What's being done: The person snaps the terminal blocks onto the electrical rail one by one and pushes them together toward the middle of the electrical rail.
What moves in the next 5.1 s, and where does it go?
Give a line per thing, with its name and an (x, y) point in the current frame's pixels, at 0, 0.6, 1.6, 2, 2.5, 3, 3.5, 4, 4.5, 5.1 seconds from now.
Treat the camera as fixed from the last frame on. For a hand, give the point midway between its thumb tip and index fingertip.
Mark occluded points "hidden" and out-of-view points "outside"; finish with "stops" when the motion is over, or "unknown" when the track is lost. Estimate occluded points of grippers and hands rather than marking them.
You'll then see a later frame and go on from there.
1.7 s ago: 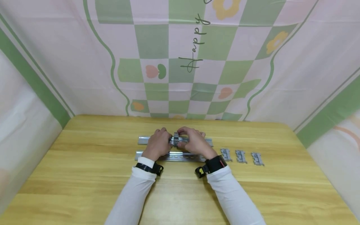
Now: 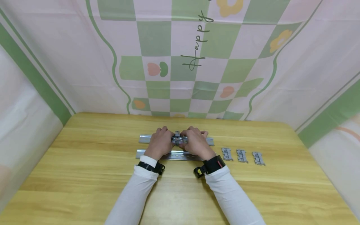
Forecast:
left hand: (182, 141) (181, 142) (180, 142) (180, 142) (176, 142) (171, 140) (169, 137) (168, 136) (178, 141) (182, 157)
right hand: (187, 141) (187, 141) (187, 141) (187, 141) (189, 141) (194, 141) (198, 139) (202, 136) (207, 132) (226, 149)

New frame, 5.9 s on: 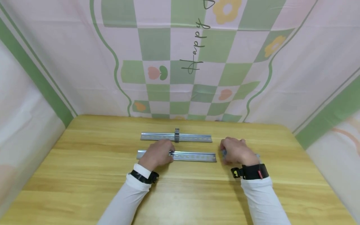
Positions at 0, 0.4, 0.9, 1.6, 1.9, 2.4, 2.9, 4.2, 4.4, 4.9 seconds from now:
gray terminal block: (224, 154) (213, 146) (184, 149) (177, 151) stops
right hand: (229, 156) (217, 147) (192, 147) (185, 149) (184, 150) stops

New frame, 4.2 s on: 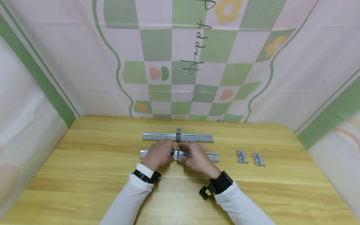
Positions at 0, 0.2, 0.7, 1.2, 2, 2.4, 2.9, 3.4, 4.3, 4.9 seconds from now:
gray terminal block: (241, 157) (241, 157) (241, 157) (241, 157) (241, 157) (241, 157) (241, 157) (242, 157) (211, 150) (199, 151)
right hand: (185, 152) (185, 152) (185, 152) (185, 151) (203, 147) (211, 146) (233, 151) (247, 159) (217, 151) (206, 149)

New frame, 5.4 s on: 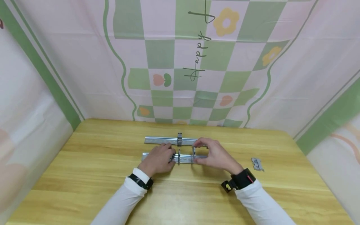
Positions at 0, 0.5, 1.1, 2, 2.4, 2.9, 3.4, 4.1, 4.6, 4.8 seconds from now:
gray terminal block: (194, 154) (187, 155) (181, 155) stops
right hand: (200, 154) (194, 155) (188, 154) (187, 156) (188, 156) (188, 156) (218, 154) (256, 165) stops

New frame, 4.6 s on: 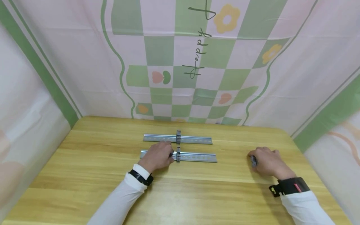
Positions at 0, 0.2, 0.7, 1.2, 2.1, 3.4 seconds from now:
gray terminal block: (254, 161) (252, 160) (235, 152) (211, 152) (182, 153) (181, 154)
right hand: (257, 163) (256, 161) (239, 154) (216, 154) (189, 151) (187, 153)

